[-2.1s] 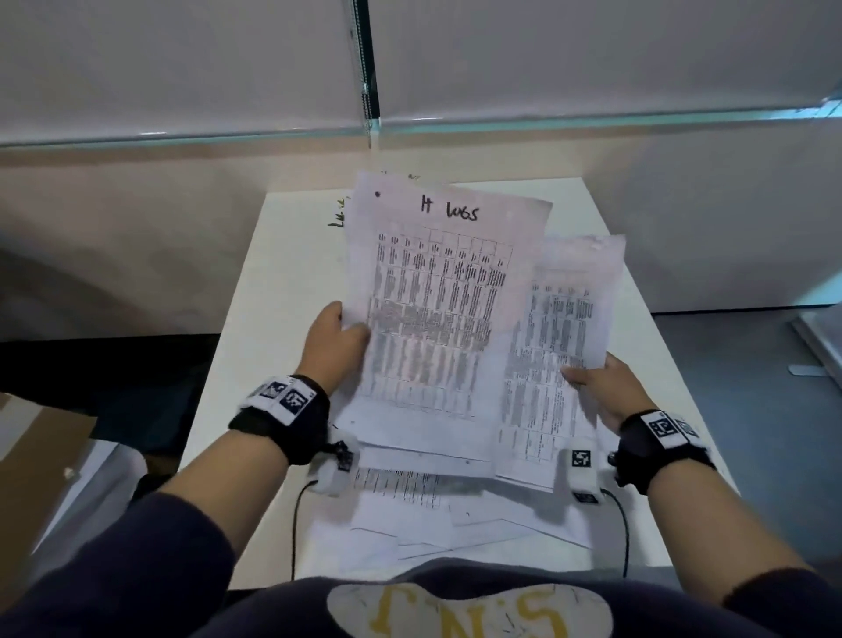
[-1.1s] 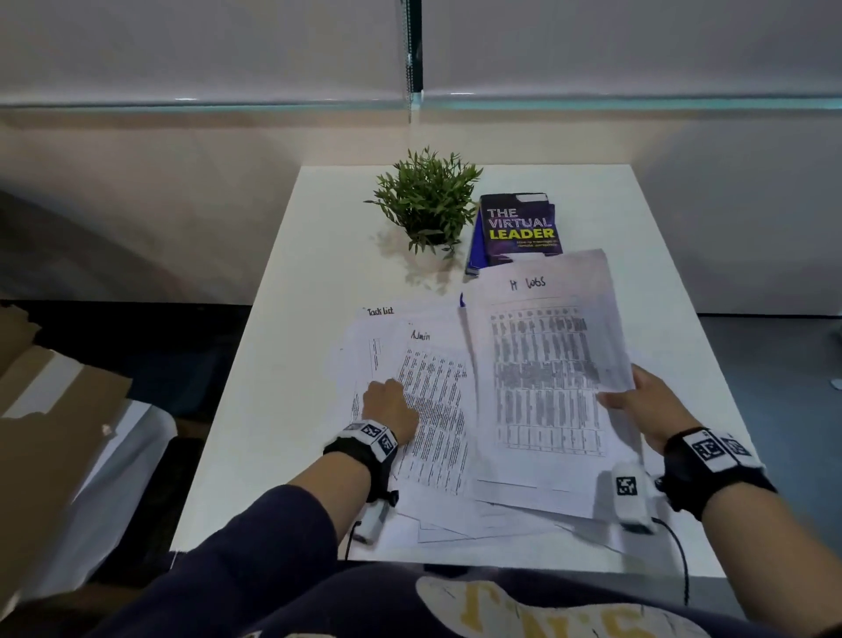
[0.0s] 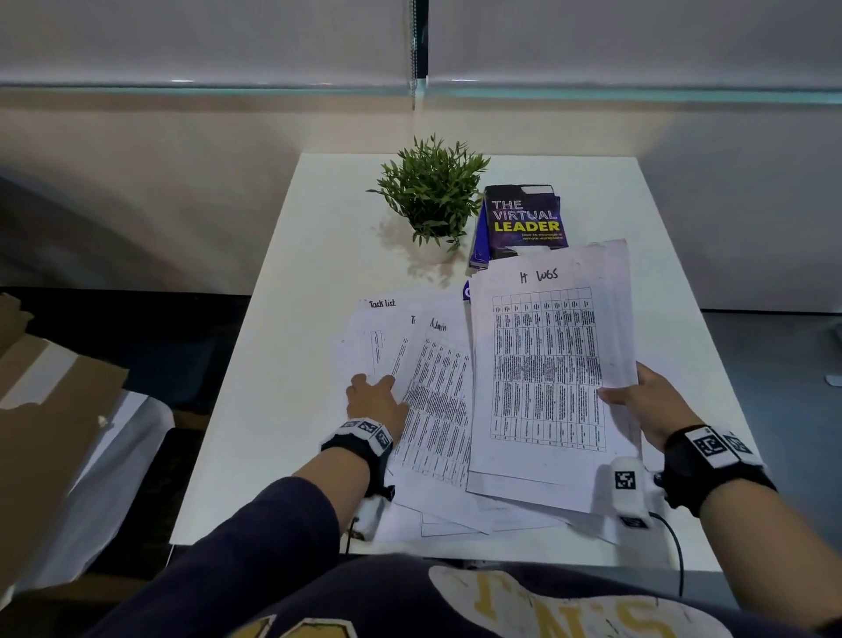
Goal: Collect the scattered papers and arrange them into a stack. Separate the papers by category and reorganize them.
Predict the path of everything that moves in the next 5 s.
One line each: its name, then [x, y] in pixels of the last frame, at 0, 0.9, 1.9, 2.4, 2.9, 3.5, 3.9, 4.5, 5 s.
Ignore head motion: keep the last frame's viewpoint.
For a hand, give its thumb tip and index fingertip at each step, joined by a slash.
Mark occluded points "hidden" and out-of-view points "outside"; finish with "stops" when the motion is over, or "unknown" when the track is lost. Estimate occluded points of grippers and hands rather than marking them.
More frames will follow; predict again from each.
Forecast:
stack of printed papers (IT Logs / Admin): [549, 375] [538, 375] [497, 372] [488, 340] [497, 314] [494, 317] [495, 321] stops
left hand: [405, 403]/[392, 383] [399, 389]/[423, 366] [410, 342]/[412, 321] [411, 323]/[412, 311] [453, 312]/[421, 275] [444, 272]/[447, 263] [401, 304]/[390, 277] [419, 297]/[406, 288] [437, 299]/[427, 280]
right hand: [597, 395]/[597, 366] [586, 393]/[586, 369] [546, 387]/[539, 362] [538, 353]/[540, 329] [533, 325]/[542, 300] [528, 313]/[536, 278] [531, 329]/[537, 299] stops

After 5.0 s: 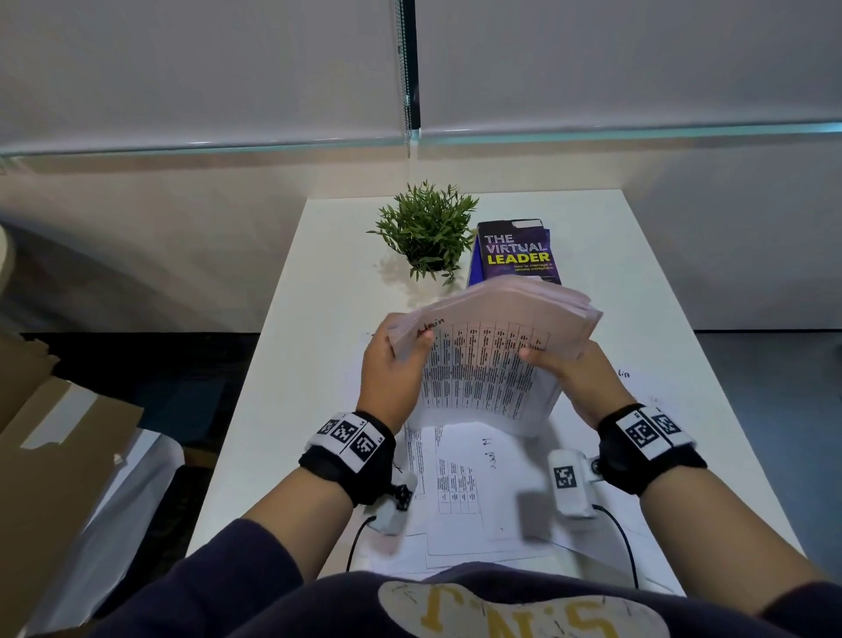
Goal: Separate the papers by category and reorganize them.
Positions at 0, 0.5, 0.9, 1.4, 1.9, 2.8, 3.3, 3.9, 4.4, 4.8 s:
stack of printed papers (IT Logs / Admin): [487, 353] [481, 354] [491, 268] [500, 398] [502, 372] [492, 388] [490, 396] [491, 395] [491, 368] [509, 328]
left hand: [429, 330]/[419, 313] [428, 319]/[426, 303] [395, 273]/[391, 260] [403, 404]/[403, 381] [413, 378]/[415, 372] [409, 388]/[401, 381] [393, 365]/[401, 380] [415, 400]/[404, 378] [447, 360]/[442, 348] [421, 323]/[409, 315]
right hand: [517, 355]/[522, 327] [526, 360]/[528, 329] [583, 345]/[589, 356] [574, 395]/[574, 381] [570, 393]/[572, 371] [561, 390]/[564, 372] [585, 354]/[580, 373] [561, 396]/[560, 380] [533, 356]/[548, 294] [551, 328]/[555, 319]

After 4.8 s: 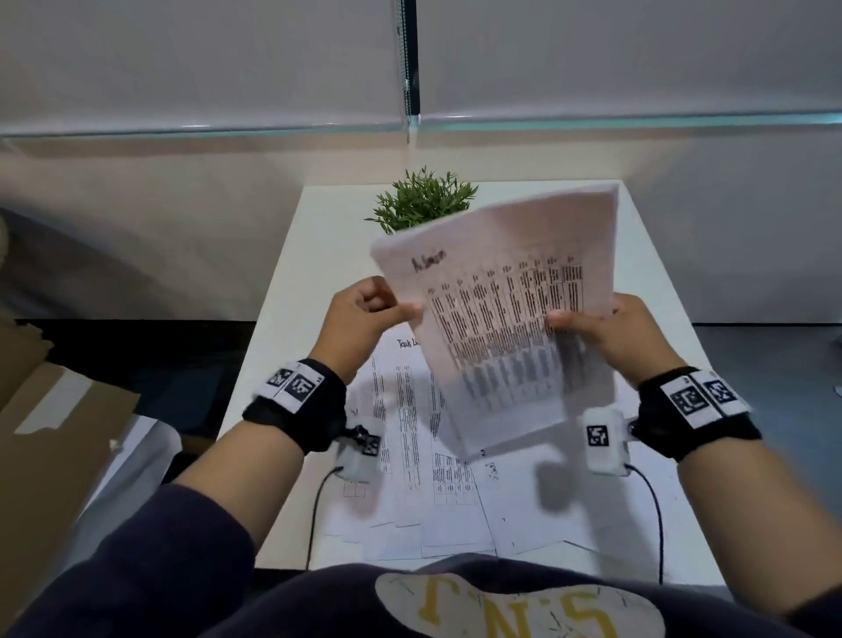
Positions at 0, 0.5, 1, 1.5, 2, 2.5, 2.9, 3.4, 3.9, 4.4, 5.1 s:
stack of printed papers (IT Logs / Admin): [507, 316] [474, 348] [397, 339] [276, 430] [290, 433] [311, 396] stops
bunch of printed papers (IT Logs / Task List): hidden hidden [535, 413] [535, 413] [523, 430] [486, 406] [467, 381] [460, 432] [447, 418] [439, 423] [391, 398]
printed sheets headed Task List: hidden [602, 377] [602, 377] [602, 377] [602, 377] [602, 377] [596, 436] [579, 444] [548, 452] [540, 452] [508, 423]
left hand: [418, 311]/[406, 303] [419, 361]/[409, 344] [352, 354]/[348, 344] [231, 443]/[229, 444] [250, 441]/[220, 436] [443, 407]/[445, 393] [421, 351]/[404, 359] [394, 423]/[389, 407] [384, 407]/[381, 390] [378, 415]/[377, 398] [328, 393]/[331, 386]
right hand: [548, 317]/[553, 308] [494, 374]/[501, 357] [471, 407]/[483, 392] [449, 482]/[502, 437] [476, 454]/[478, 460] [516, 353]/[519, 358] [624, 441]/[658, 458] [630, 462]/[644, 461] [593, 459]/[613, 447] [559, 453]/[602, 430] [536, 407]/[561, 409]

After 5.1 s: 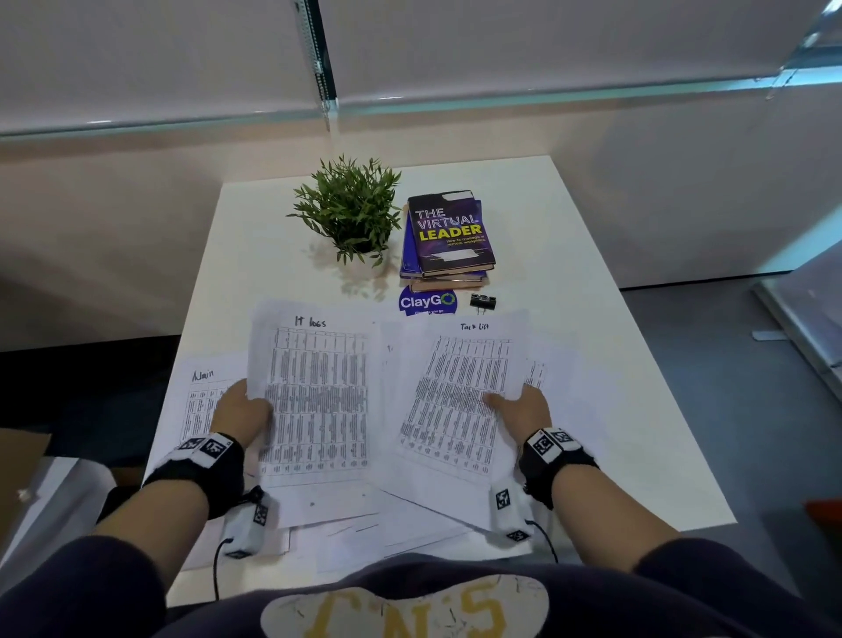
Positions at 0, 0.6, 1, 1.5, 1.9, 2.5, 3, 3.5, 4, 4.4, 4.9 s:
bunch of printed papers (IT Logs / Task List): [316, 408] [344, 357] [392, 411] [377, 394] [435, 386] [338, 405] [312, 399] [304, 385] [295, 391] [291, 390] [290, 386]
printed sheets headed Task List: [454, 410] [483, 428] [506, 411] [524, 314] hidden hidden hidden hidden hidden hidden hidden
printed sheets headed ADMIN with blank backs: hidden hidden hidden hidden [508, 402] [508, 402] [508, 402] [497, 398] [482, 398] stops
left hand: [261, 406]/[266, 397] [284, 352]/[291, 335] [339, 398]/[343, 383] [339, 392]/[344, 375] [369, 386]/[378, 368] [288, 402]/[292, 391] [260, 403]/[263, 395] [253, 390]/[256, 382] [241, 400]/[247, 394] stops
right hand: [479, 392]/[504, 389] [516, 426]/[557, 418] [557, 406]/[578, 359] [571, 319]/[570, 316] [484, 360]/[504, 354] [465, 432]/[475, 387] [468, 482]/[468, 424] [471, 400]/[477, 404] [442, 462]/[457, 429] [452, 437]/[454, 431] [437, 476]/[446, 441]

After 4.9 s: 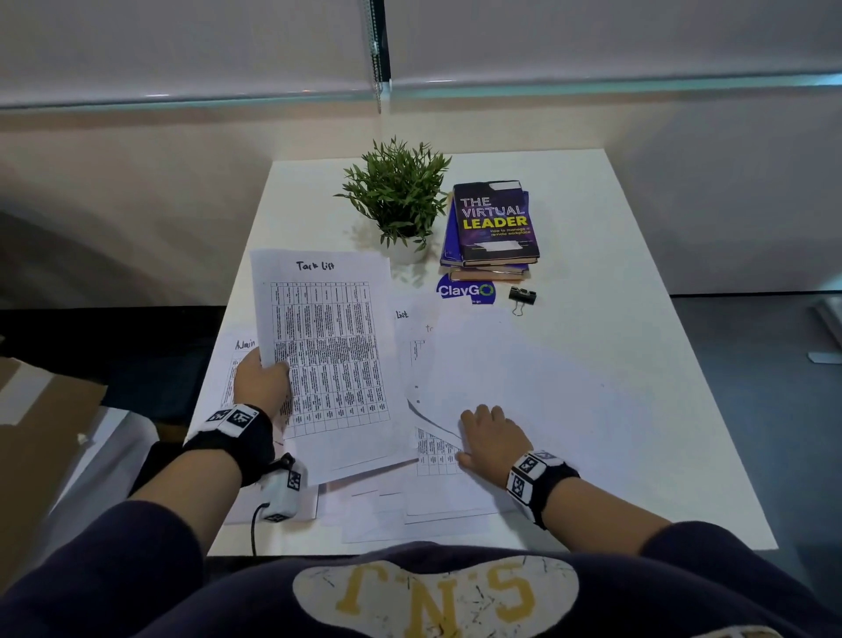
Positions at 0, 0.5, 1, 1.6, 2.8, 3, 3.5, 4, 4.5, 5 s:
bunch of printed papers (IT Logs / Task List): [329, 362] [325, 363] [333, 357] [352, 361] [384, 362] [398, 309] [405, 346] [478, 363] [455, 352] [558, 328]
printed sheets headed ADMIN with blank backs: [520, 395] [518, 389] [521, 383] [513, 317] [540, 337] [499, 357] [510, 355] hidden hidden hidden
pair of printed sheets headed Task List: [437, 460] [437, 460] [437, 460] [437, 460] hidden hidden hidden hidden hidden [428, 394]
left hand: [279, 366]/[283, 365] [273, 368]/[279, 361] [280, 361]/[285, 359] [301, 361]/[303, 358] [350, 349]/[357, 343] [400, 361]/[414, 354] [391, 350]/[394, 346] [396, 340]/[404, 345] [405, 339]/[401, 327] [415, 405]/[389, 395]
right hand: [463, 465]/[474, 431] [467, 450]/[451, 436] [496, 461]/[477, 434] [523, 342]/[506, 302] [600, 326]/[604, 331] [553, 335]/[570, 339] [561, 341]/[560, 350] [542, 336]/[540, 329] [498, 336]/[497, 320] [590, 332]/[596, 333]

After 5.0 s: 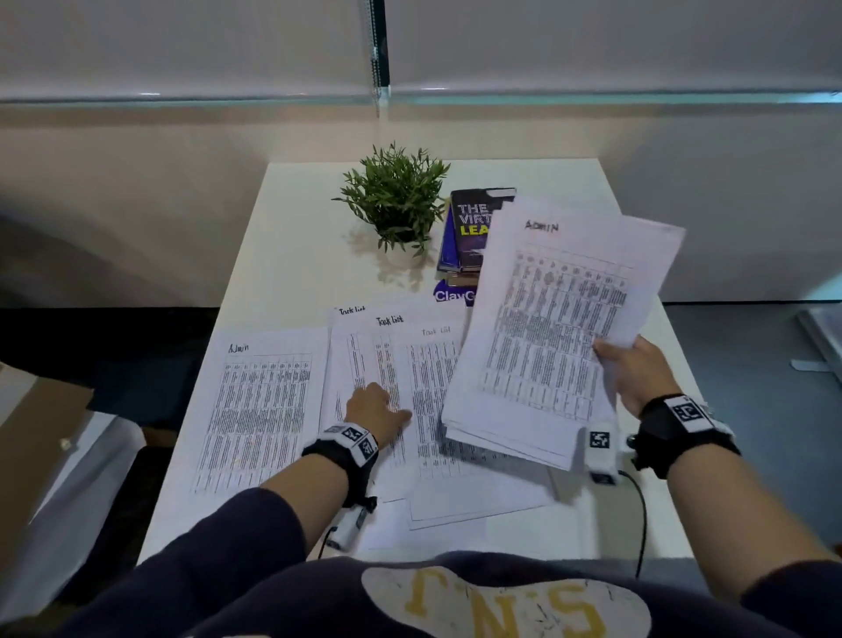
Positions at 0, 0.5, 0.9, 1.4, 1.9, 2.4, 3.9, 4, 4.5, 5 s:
bunch of printed papers (IT Logs / Task List): [555, 335] [543, 369] [544, 367] [534, 371] [599, 352] [471, 372] [546, 356] [553, 356] [540, 368] [538, 381]
pair of printed sheets headed Task List: [428, 401] [436, 382] [424, 391] [421, 383] [435, 314] hidden hidden hidden hidden hidden
printed sheet headed HR: hidden hidden hidden [372, 346] [372, 346] [372, 346] [451, 447] [452, 422] [436, 437] [458, 493]
left hand: [412, 412]/[386, 401] [433, 420]/[420, 411] [391, 405]/[378, 403] [385, 402]/[396, 398] [368, 311]/[376, 304] [408, 363]/[410, 348] [429, 395]/[434, 407] [441, 402]/[436, 412] [421, 412]/[399, 399] [445, 428]/[425, 408]
right hand: [587, 340]/[593, 341] [586, 380]/[588, 374] [581, 371]/[595, 364] [577, 378]/[590, 375] [632, 362]/[639, 360] [544, 378]/[526, 364] [594, 369]/[595, 355] [601, 368]/[601, 355] [591, 379]/[590, 360] [593, 390]/[590, 370]

